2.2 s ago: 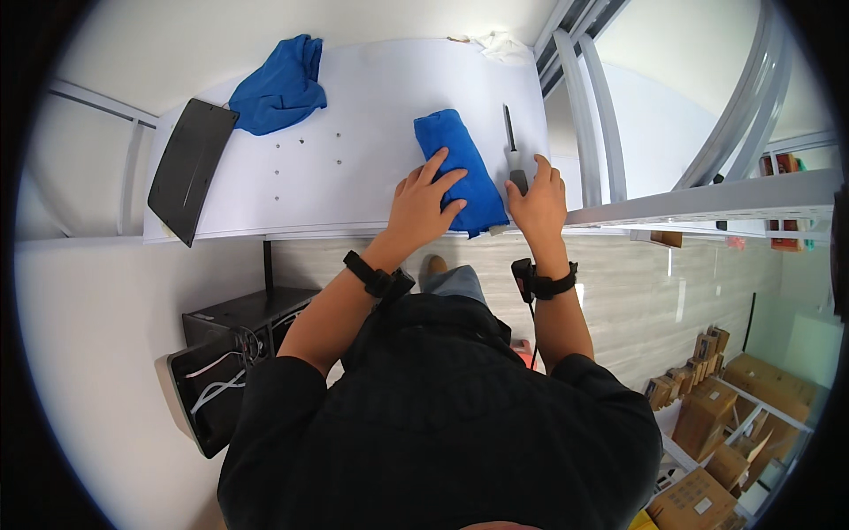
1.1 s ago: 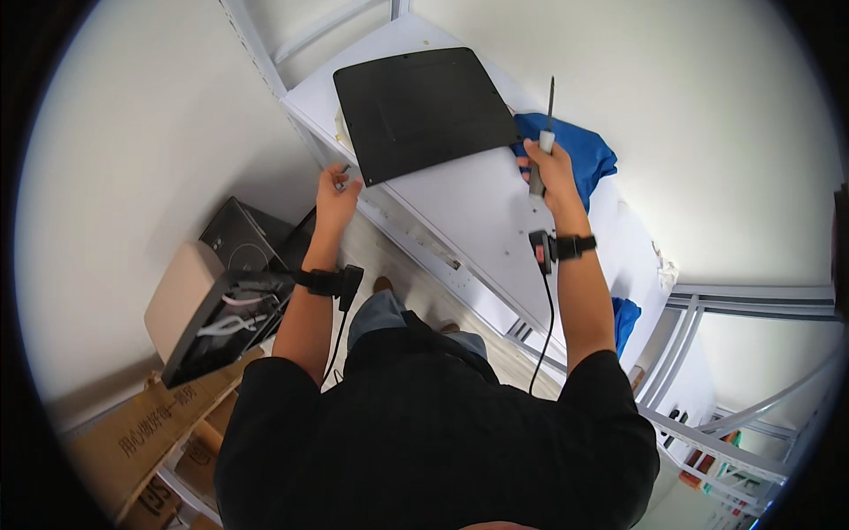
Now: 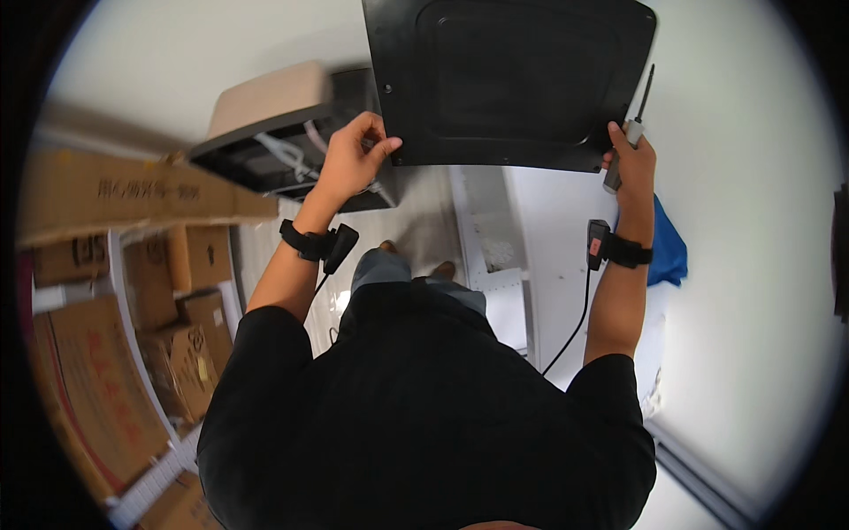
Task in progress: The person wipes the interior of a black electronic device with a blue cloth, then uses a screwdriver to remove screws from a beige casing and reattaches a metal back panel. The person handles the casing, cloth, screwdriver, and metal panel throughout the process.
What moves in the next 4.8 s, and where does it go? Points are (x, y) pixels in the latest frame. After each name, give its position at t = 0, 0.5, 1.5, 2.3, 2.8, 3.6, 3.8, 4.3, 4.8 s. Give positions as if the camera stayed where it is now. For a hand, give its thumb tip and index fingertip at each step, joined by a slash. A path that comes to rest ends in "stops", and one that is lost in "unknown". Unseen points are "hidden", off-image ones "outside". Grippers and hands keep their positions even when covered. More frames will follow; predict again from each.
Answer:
gray-handled screwdriver: (630, 136) (501, 161) (456, 159) (450, 158) (444, 157) (444, 161) (441, 162) (445, 160) (434, 149)
black metal back panel: (504, 73) (368, 152) (350, 159) (347, 158) (348, 157) (354, 157) (352, 155) (353, 150) (355, 148)
left hand: (395, 141)/(381, 136) (271, 184)/(266, 185) (269, 175)/(264, 174) (262, 177)/(255, 172) (265, 157)/(247, 117) (270, 159)/(251, 121) (270, 156)/(252, 119) (267, 152)/(250, 119) (271, 144)/(251, 117)
right hand: (607, 124)/(612, 126) (477, 155)/(486, 156) (437, 147)/(440, 142) (428, 148)/(432, 141) (421, 146)/(432, 139) (421, 152)/(440, 138) (419, 152)/(443, 140) (420, 150)/(448, 138) (412, 143)/(429, 125)

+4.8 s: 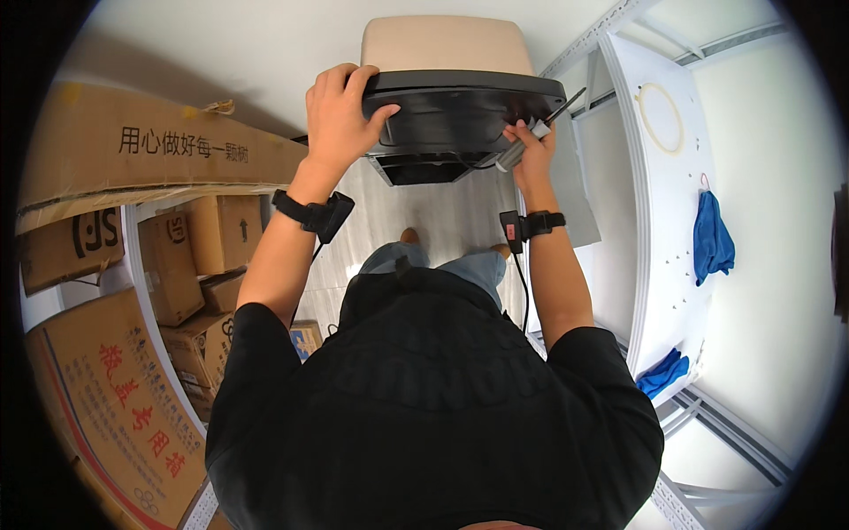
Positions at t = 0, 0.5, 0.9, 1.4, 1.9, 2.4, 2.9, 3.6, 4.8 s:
gray-handled screwdriver: (537, 131) (536, 130) (535, 130) (567, 160) (645, 292) (669, 341) (677, 335) (656, 281) (498, 202)
small screw: hidden hidden hidden hidden (690, 276) (690, 276) (680, 256) (657, 219) (456, 132)
left hand: (392, 105)/(375, 70) (394, 98)/(384, 67) (446, 94)/(452, 69) (444, 94)/(451, 62) (624, 218)/(633, 211) (681, 273)/(688, 268) (680, 264)/(680, 262) (650, 208)/(651, 215) (452, 123)/(457, 131)
right hand: (518, 123)/(532, 108) (517, 120)/(530, 109) (515, 121)/(529, 110) (552, 155)/(559, 147) (633, 304)/(644, 288) (657, 353)/(668, 340) (665, 348)/(676, 336) (653, 306)/(660, 282) (510, 234)/(516, 210)

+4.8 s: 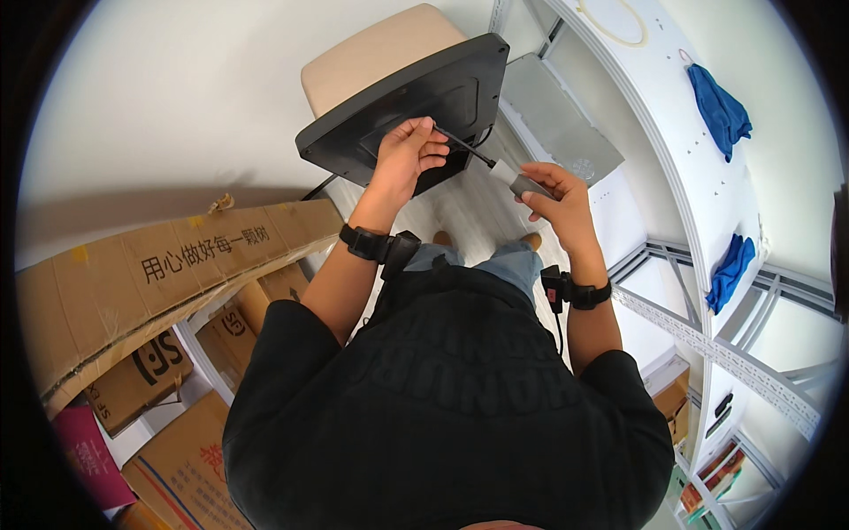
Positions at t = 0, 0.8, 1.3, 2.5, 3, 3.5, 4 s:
gray-handled screwdriver: (503, 171) (466, 156) (462, 158) (461, 154) (454, 154) (456, 157) (472, 163)
small screw: (434, 126) (407, 92) (407, 93) hidden hidden hidden hidden
left hand: (427, 120)/(436, 125) (404, 100)/(400, 69) stops
right hand: (528, 195)/(524, 170) (489, 181)/(484, 163) (473, 194)/(480, 166) (482, 177)/(491, 161) (469, 175)/(476, 161) (470, 170)/(471, 163) (497, 174)/(485, 166)

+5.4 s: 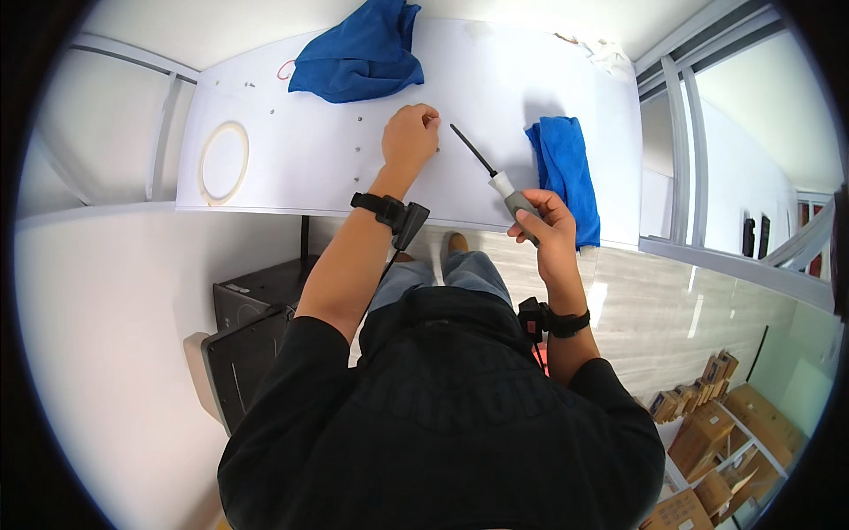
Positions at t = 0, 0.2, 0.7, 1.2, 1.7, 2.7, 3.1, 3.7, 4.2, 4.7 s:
gray-handled screwdriver: hidden (497, 177) (380, 209) (305, 295) (287, 356) (252, 351) (243, 354) (237, 357) (244, 346) (244, 347)
small screw: hidden (414, 122) (301, 197) (250, 298) (242, 351) hidden hidden hidden hidden hidden
left hand: (437, 122)/(432, 117) (427, 117)/(427, 118) (293, 201)/(300, 198) (246, 302)/(248, 299) (241, 353)/(242, 350) (216, 338)/(205, 327) stops

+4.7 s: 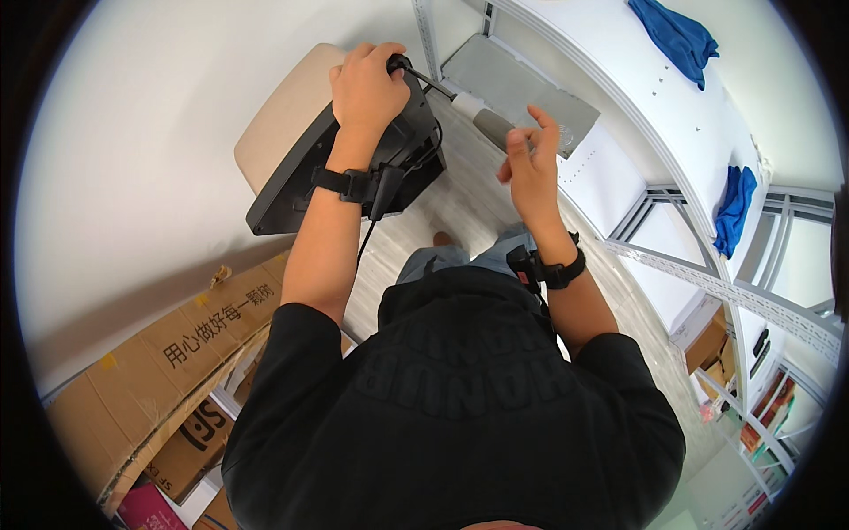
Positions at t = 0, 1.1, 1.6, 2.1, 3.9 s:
gray-handled screwdriver: (468, 107) (466, 109) (473, 115) (548, 121) (629, 132)
small screw: (698, 129) (698, 129) (698, 129) (698, 129) (579, 83)
left hand: (394, 71)/(401, 53) (391, 73)/(401, 55) (390, 72)/(401, 55) (410, 61)/(410, 42) (557, 83)/(567, 89)
right hand: (504, 136)/(531, 108) (506, 133)/(507, 120) (524, 131)/(512, 130) (584, 157)/(564, 150) (650, 150)/(640, 136)

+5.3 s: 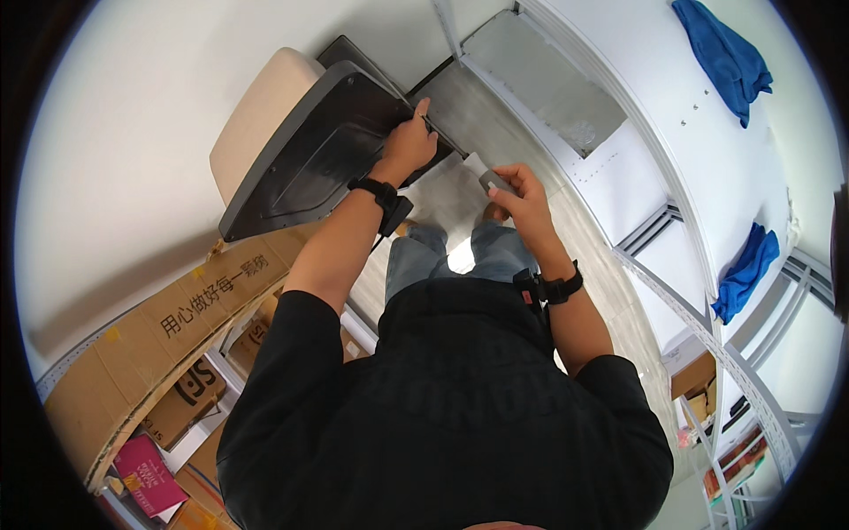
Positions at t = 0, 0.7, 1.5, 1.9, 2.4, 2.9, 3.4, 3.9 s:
gray-handled screwdriver: (476, 164) (440, 157) (442, 153) (442, 154) (442, 154) (442, 153) (455, 160) (597, 205)
left hand: (434, 136)/(423, 100) (433, 138)/(423, 120) (435, 139)/(423, 121) (435, 139)/(423, 121) (435, 140)/(424, 120) (435, 138)/(424, 120) (435, 136)/(423, 118) (571, 107)/(572, 98)
right hand: (493, 191)/(493, 175) (450, 190)/(459, 166) (464, 176)/(480, 162) (470, 170)/(479, 162) (462, 174)/(468, 169) (458, 181)/(472, 167) (479, 185)/(485, 171) (610, 245)/(609, 227)

